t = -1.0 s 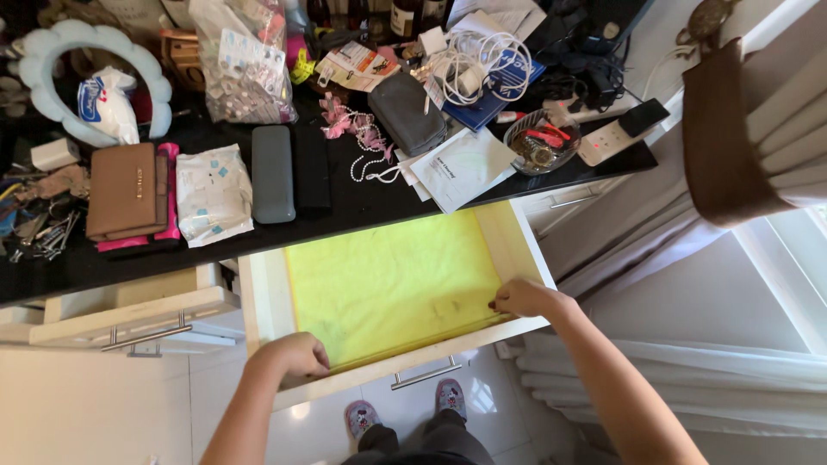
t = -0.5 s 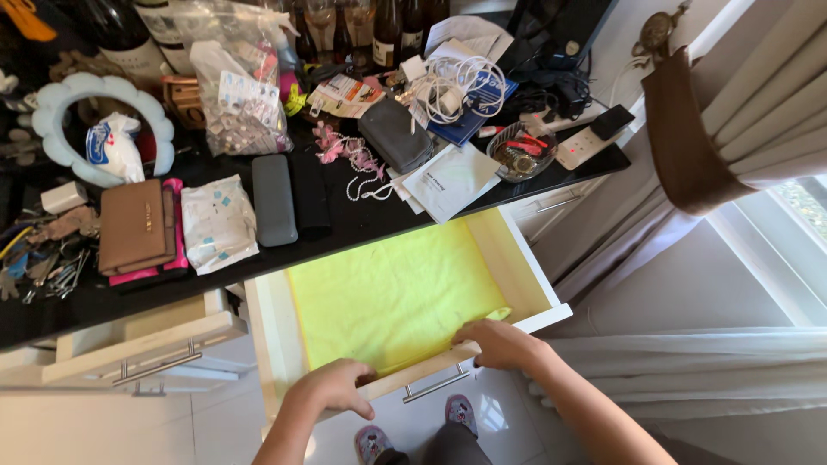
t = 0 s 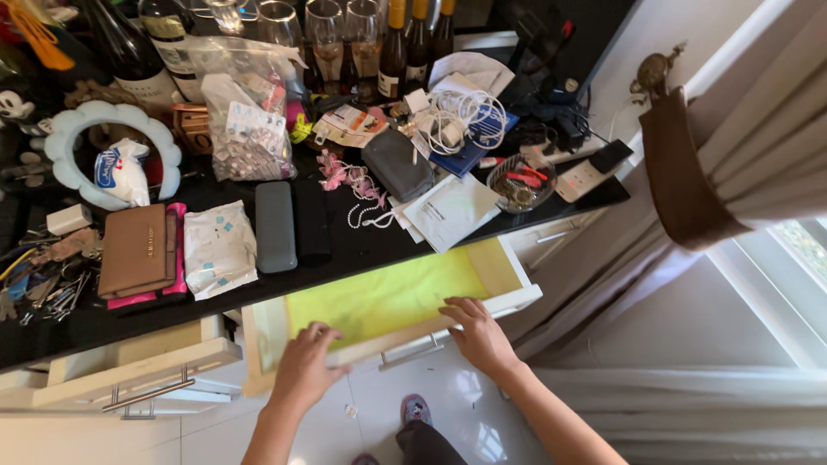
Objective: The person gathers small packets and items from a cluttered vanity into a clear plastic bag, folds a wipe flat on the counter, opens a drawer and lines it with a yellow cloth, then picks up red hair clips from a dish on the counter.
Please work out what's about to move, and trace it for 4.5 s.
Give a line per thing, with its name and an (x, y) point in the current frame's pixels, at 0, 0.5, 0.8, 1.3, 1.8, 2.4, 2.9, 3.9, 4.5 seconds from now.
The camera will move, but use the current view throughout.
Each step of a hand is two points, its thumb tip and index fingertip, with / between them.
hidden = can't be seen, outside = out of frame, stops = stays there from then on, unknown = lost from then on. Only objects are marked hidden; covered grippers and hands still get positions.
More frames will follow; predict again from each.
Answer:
white drawer with metal handle: (403, 336) (406, 261) (415, 252) (419, 237) (453, 211) stops
pinkish-red hair clip: (522, 178) (522, 178) (522, 178) (522, 178) (522, 178) (522, 178) (522, 178) (570, 146) hidden
left hand: (347, 369)/(339, 336) (392, 282)/(385, 257) (409, 271)/(389, 238) (406, 262)/(389, 243) (396, 265)/(383, 244) (400, 264)/(387, 241) (437, 206)/(439, 196) (515, 172)/(510, 163) (518, 172)/(513, 164)
right hand: (454, 333)/(442, 310) (459, 260)/(460, 233) (466, 258)/(472, 224) (468, 253)/(473, 224) (465, 247)/(468, 223) (461, 250)/(462, 225) (554, 169)/(552, 160) (594, 116)/(583, 104) (540, 167)/(537, 158)

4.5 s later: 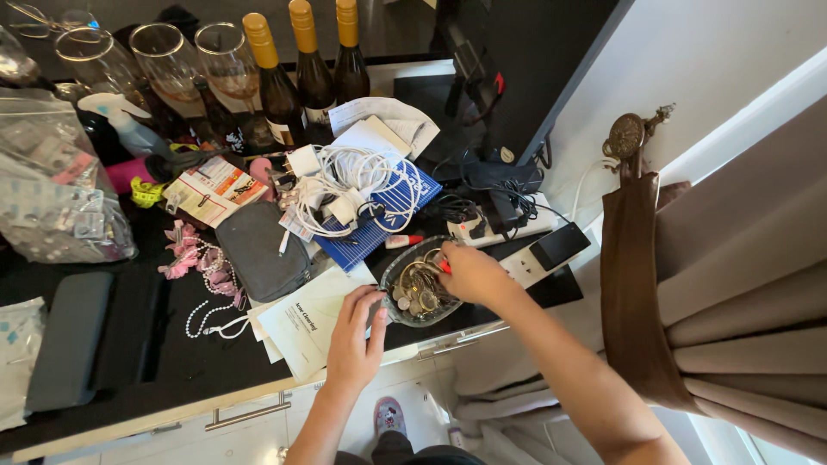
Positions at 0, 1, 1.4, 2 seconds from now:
pinkish-red hair clip: hidden hidden (502, 277) (463, 279)
orange-red hair clip: (445, 266) (466, 255) (471, 240) (444, 256)
left hand: (383, 311)/(381, 296) (422, 309)/(427, 291) (435, 293)/(441, 277) (393, 265)/(396, 242)
right hand: (443, 277)/(444, 261) (464, 270)/(463, 262) (461, 236)/(453, 235) (445, 232)/(436, 235)

